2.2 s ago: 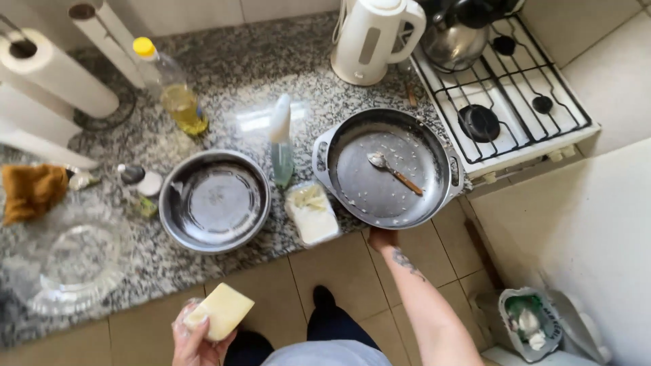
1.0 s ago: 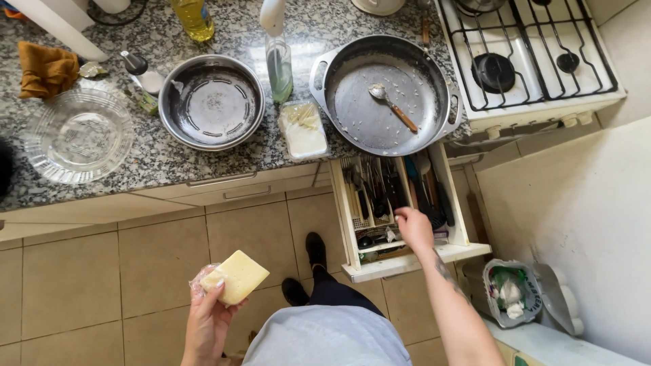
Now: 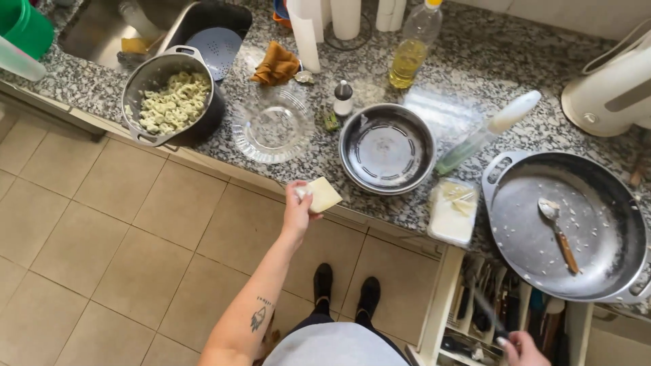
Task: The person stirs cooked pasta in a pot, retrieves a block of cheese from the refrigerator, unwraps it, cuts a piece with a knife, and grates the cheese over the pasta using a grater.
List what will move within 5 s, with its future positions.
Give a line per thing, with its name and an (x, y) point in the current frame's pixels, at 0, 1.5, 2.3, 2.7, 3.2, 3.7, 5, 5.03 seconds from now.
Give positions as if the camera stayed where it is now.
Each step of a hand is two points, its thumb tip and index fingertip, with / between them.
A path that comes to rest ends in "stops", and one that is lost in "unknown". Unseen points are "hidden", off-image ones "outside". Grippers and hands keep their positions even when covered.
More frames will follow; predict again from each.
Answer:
cheese block in plastic wrap: (319, 194) (307, 179) (306, 178) (308, 180) (276, 178) (276, 193) (315, 245) (315, 245)
black-handled knife: (491, 316) (315, 189) (315, 191) (318, 198) (309, 188) (337, 196) stops
left hand: (309, 194)/(306, 186) (307, 198)/(296, 162) (307, 199)/(295, 162) (308, 201)/(298, 165) (287, 199)/(268, 167) (289, 214)/(266, 175) (300, 240)/(300, 239) (300, 236)/(301, 234)
right hand: (500, 338)/(508, 340) (323, 214)/(318, 197) (324, 216)/(318, 199) (331, 223)/(319, 201) (319, 202)/(318, 191) (303, 207)/(304, 192) (311, 275)/(335, 211) (308, 275)/(334, 210)

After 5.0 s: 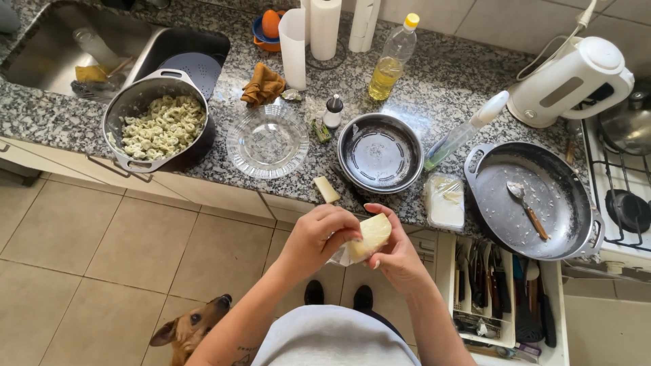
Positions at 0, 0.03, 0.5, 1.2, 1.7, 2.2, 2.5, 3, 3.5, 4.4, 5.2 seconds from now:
cheese block in plastic wrap: (368, 236) (368, 236) (373, 234) (360, 244) (368, 247) (369, 236) (369, 230) (399, 232) (397, 237) (388, 236) (373, 223)
left hand: (360, 231)/(359, 230) (359, 228)/(358, 226) (345, 213)/(344, 217) (359, 210)/(359, 207) (336, 180)/(334, 175) (368, 201)/(363, 211) (359, 198)/(355, 209) (357, 203)/(372, 249) (375, 224)/(372, 231) (365, 214)/(363, 214) (377, 222)/(365, 205)
right hand: (370, 264)/(370, 207) (366, 266)/(369, 206) (361, 260)/(379, 199) (369, 246)/(368, 207) (371, 256)/(372, 216) (382, 232)/(375, 214) (388, 222)/(379, 204) (417, 206)/(390, 206) (416, 215)/(392, 198) (404, 216)/(376, 208) (384, 224)/(390, 207)

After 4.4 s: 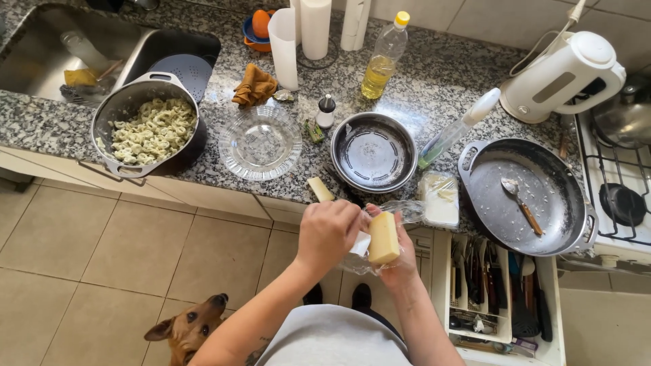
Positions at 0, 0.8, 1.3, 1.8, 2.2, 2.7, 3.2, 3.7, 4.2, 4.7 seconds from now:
cheese block in plastic wrap: (382, 238) (367, 225) (361, 241) (370, 245) (376, 270) (420, 300) (399, 346) (320, 327) (269, 254) (321, 179)
small piece of cheese: (320, 189) (320, 189) (320, 189) (320, 189) (320, 189) (320, 189) (320, 189) (320, 189) (321, 184) (360, 181)
white cutlery drawer: (495, 298) (495, 298) (495, 298) (495, 298) (495, 298) (514, 311) (516, 282) (463, 269) hidden hidden
left hand: (359, 217)/(357, 216) (371, 224)/(359, 207) (355, 214)/(344, 221) (381, 262)/(380, 227) (418, 265)/(424, 235) (484, 307)/(473, 289) (435, 344)/(423, 325) (321, 322)/(326, 311) (280, 253)/(255, 245) (308, 180)/(301, 165)
right hand: (399, 217)/(370, 210) (379, 226)/(385, 208) (370, 238)/(371, 224) (387, 231)/(379, 222) (390, 277)/(389, 271) (505, 364)/outside (512, 319)/(503, 315) (367, 246)/(363, 240) (320, 194)/(325, 179) (359, 191)/(363, 177)

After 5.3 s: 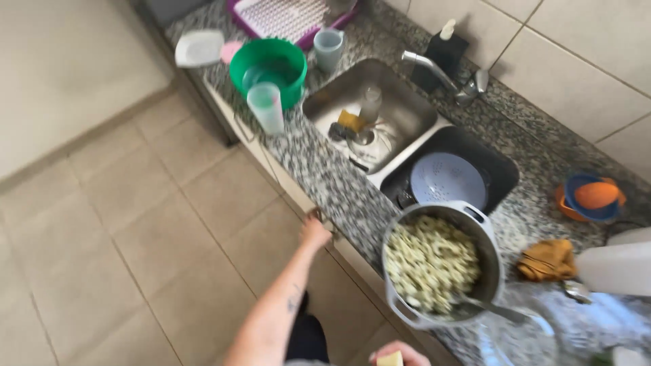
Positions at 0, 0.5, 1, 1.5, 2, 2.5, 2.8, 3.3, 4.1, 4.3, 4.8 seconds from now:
small piece of cheese: (390, 359) (291, 269) (298, 229) (304, 199) (247, 301) outside (449, 348) (575, 353) (483, 257) (499, 258) (493, 258)
white cabinet door: (295, 193) (227, 173) (185, 164) (208, 177) (246, 167) (255, 148) hidden hidden hidden hidden hidden
metal box grater with black handle: hidden hidden hidden (297, 191) (271, 208) (326, 245) (415, 246) (471, 215) (474, 228) (473, 227) (473, 219)
left hand: (330, 233)/(313, 209) (228, 246)/(213, 229) (157, 204)/(155, 197) (184, 234)/(179, 220) (256, 254)/(266, 211) (307, 277)/(336, 200) (391, 253)/(431, 180) (417, 227)/(404, 193) (448, 250)/(436, 230) (442, 252)/(431, 232) (449, 243)/(438, 221)
right hand: outside/(385, 359) (281, 279)/(288, 271) (310, 195)/(319, 197) (292, 202)/(297, 204) (221, 281)/(240, 256) (293, 350)/(297, 322) (443, 339)/(441, 321) (543, 319)/(555, 320) (495, 256)/(504, 248) (506, 253)/(510, 252) (496, 243)/(502, 243)

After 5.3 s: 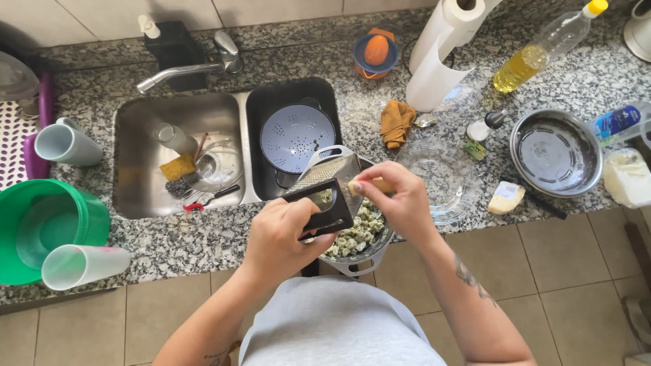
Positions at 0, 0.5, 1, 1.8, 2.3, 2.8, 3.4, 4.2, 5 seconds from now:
small piece of cheese: (368, 186) (378, 186) (378, 184) (376, 192) (366, 191) (360, 191) (364, 211) (358, 193) (358, 187)
metal box grater with black handle: (327, 195) (332, 205) (330, 200) (331, 209) (329, 209) (324, 205) (340, 226) (358, 239) (348, 240)
left hand: (333, 227)/(311, 228) (333, 236)/(307, 240) (335, 238)/(309, 241) (337, 241)/(315, 244) (335, 239)/(312, 246) (336, 239)/(316, 244) (356, 251)/(338, 264) (379, 263)/(357, 276) (368, 261)/(348, 279)
right hand: (357, 184)/(359, 180) (364, 185)/(368, 180) (360, 186)/(364, 181) (363, 186)/(371, 189) (358, 185)/(367, 187) (350, 187)/(359, 193) (356, 199)/(369, 204) (355, 190)/(368, 195) (357, 181)/(370, 190)

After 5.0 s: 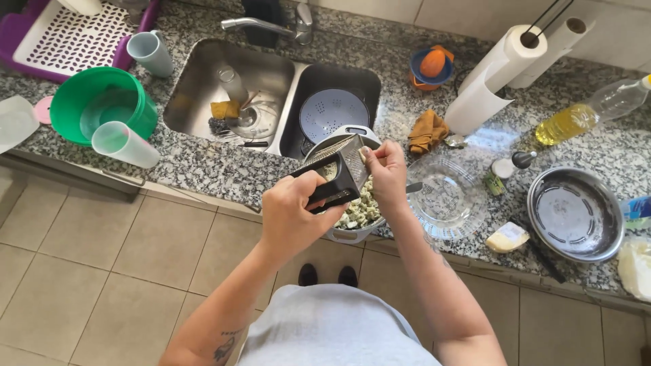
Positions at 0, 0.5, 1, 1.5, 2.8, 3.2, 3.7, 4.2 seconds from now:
small piece of cheese: (363, 155) (365, 162) (358, 172) (362, 164) (370, 163) (371, 164) (365, 167) (372, 161)
right hand: (364, 148)/(373, 162) (362, 155)/(371, 168) (355, 160)/(363, 176) (363, 163)/(372, 165) (371, 158)/(372, 159) (365, 160)/(367, 161) (357, 165)/(363, 164) (369, 160)/(371, 158)

